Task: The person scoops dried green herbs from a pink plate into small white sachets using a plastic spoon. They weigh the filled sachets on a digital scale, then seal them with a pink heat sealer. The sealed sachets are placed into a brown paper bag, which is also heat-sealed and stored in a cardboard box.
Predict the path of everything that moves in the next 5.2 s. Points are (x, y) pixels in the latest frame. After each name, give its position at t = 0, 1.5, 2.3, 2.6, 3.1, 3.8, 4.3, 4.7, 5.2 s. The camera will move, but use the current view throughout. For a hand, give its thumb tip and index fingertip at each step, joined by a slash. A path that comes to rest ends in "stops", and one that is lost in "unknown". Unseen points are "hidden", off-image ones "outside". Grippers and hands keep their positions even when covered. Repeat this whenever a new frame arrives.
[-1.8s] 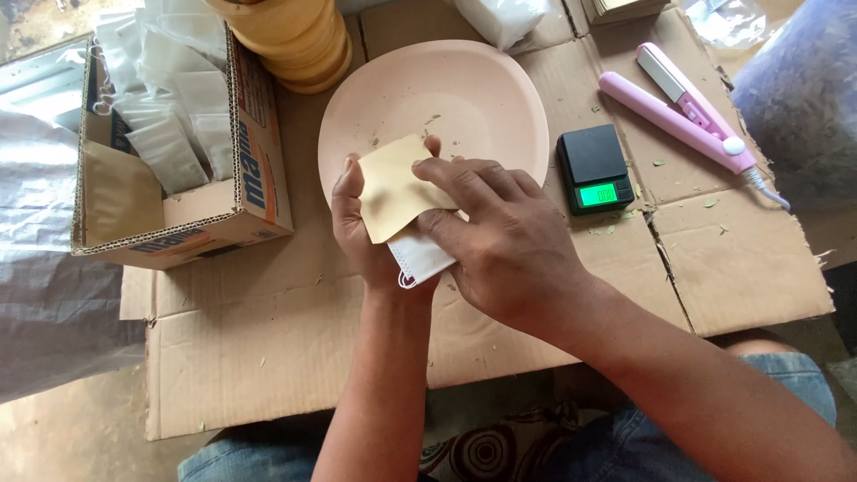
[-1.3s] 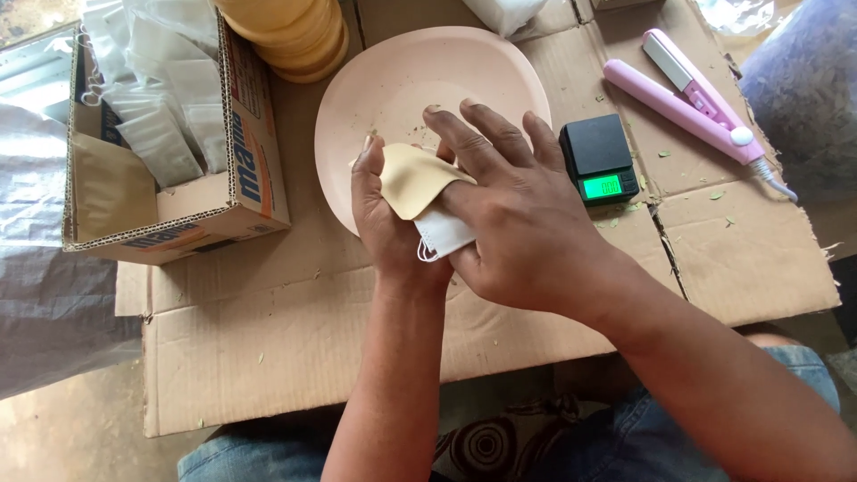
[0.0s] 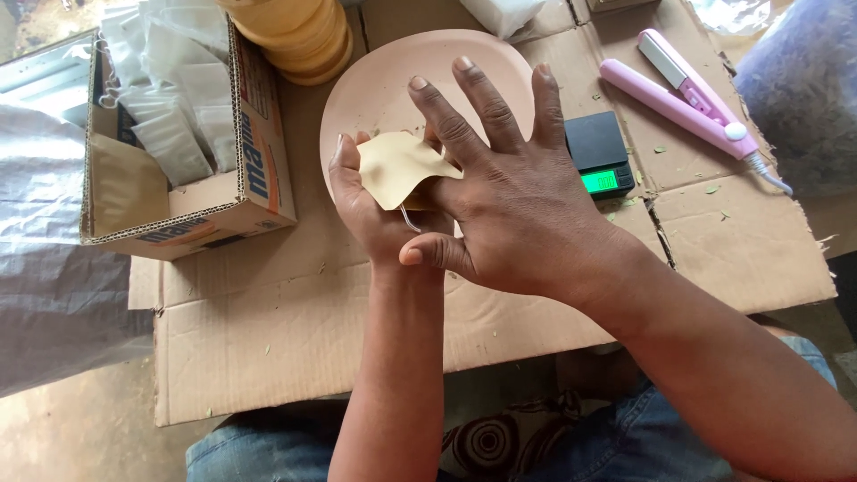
left hand: (346, 137)/(372, 141) (339, 145)/(381, 132) (344, 150)/(369, 146) (339, 150)/(365, 148) (344, 151)/(368, 148) (356, 155)/(380, 151) (349, 152)/(377, 148) (349, 152)/(377, 147) (356, 157)/(383, 141)
right hand: (398, 260)/(404, 181) (414, 193)/(421, 194) (444, 168)/(446, 187) (472, 202)/(433, 204) (465, 211)/(425, 207) (457, 242)/(424, 222) (455, 241)/(420, 227) (452, 229)/(437, 214) (453, 172)/(447, 184)

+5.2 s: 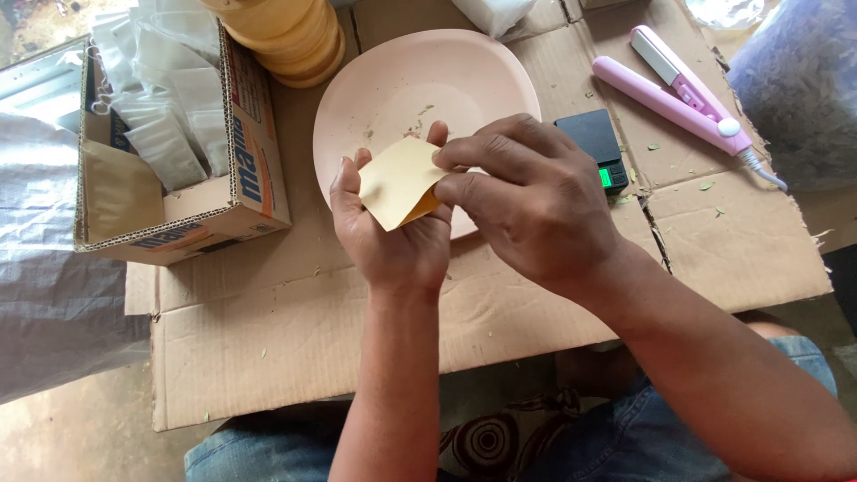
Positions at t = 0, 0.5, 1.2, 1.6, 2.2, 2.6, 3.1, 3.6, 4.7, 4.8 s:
brown paper pouch: (399, 181) (383, 183) (428, 272) (425, 261) (429, 256) (428, 247) (427, 245) (417, 241) (418, 248) (421, 248)
pink heat sealer: (680, 99) (680, 99) (680, 99) (680, 99) (680, 99) (680, 99) (680, 99) (680, 99) (604, 82) (553, 131)
left hand: (350, 161)/(378, 144) (380, 217)/(346, 199) (409, 262)/(408, 241) (403, 239)/(406, 226) (394, 218)/(404, 217) (410, 223)/(414, 225) (402, 220)/(410, 228) (390, 229)/(398, 237) stops
right hand: (447, 175)/(441, 188) (442, 194)/(441, 184) (436, 232)/(428, 196) (436, 222)/(434, 194) (445, 199)/(440, 192) (446, 197)/(445, 191) (448, 198)/(448, 193) (571, 92)/(592, 66) (638, 136)/(635, 74) (578, 181)/(576, 110)

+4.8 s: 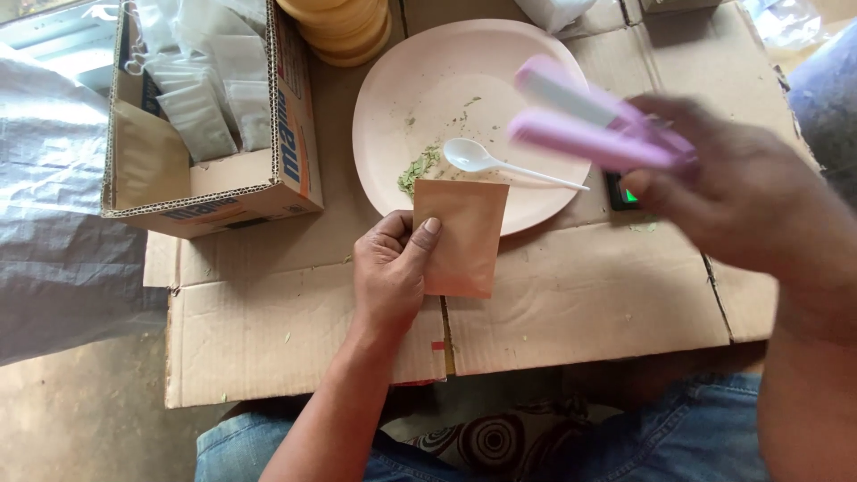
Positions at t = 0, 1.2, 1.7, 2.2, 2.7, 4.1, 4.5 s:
brown paper pouch: (459, 238) (468, 250) (469, 251) (469, 251) (468, 246) (469, 222) (469, 224)
pink heat sealer: (609, 130) (507, 202) (505, 202) (504, 204) (504, 200) (513, 173) (513, 175)
left hand: (434, 222)/(440, 227) (444, 227)/(449, 235) (444, 229)/(450, 231) (445, 228)/(450, 233) (444, 228)/(449, 236) (465, 251)/(449, 219) (465, 252)/(448, 217)
right hand: (633, 184)/(636, 110) (521, 225)/(530, 191) (520, 227)/(528, 193) (521, 226)/(526, 193) (521, 221)/(531, 191) (533, 199)/(545, 176) (532, 200)/(543, 176)

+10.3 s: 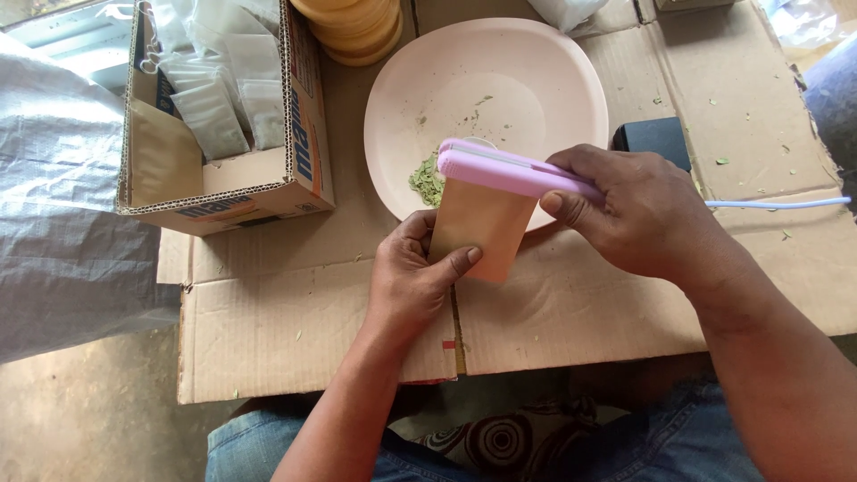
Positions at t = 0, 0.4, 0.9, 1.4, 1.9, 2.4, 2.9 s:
brown paper pouch: (482, 224) (486, 216) (481, 214) (482, 215) (388, 186) (116, 120) (129, 141)
pink heat sealer: (528, 173) (686, 53) (737, 82) (701, 81) (701, 81) (701, 81) hidden
left hand: (477, 249)/(461, 217) (474, 247)/(459, 217) (471, 245)/(456, 218) (471, 246)/(456, 216) (383, 226)/(363, 196) (98, 167)/(73, 147) (100, 165)/(65, 135)
right hand: (545, 199)/(555, 174) (695, 89)/(717, 78) (730, 100)/(779, 100) (663, 108)/(669, 74) (421, 134)/(415, 122) (148, 64)/(172, 68) (157, 110)/(169, 110)

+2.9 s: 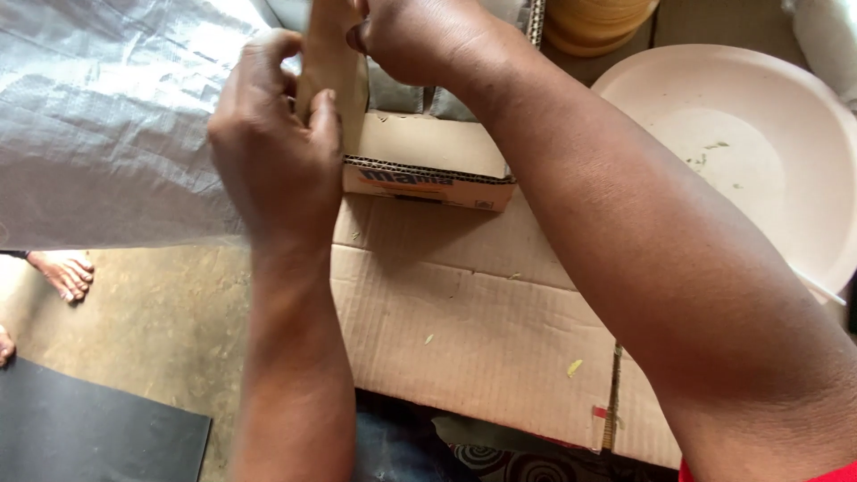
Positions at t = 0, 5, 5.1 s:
left hand: (314, 99)/(305, 56) (331, 74)/(317, 65) (343, 91)/(334, 88)

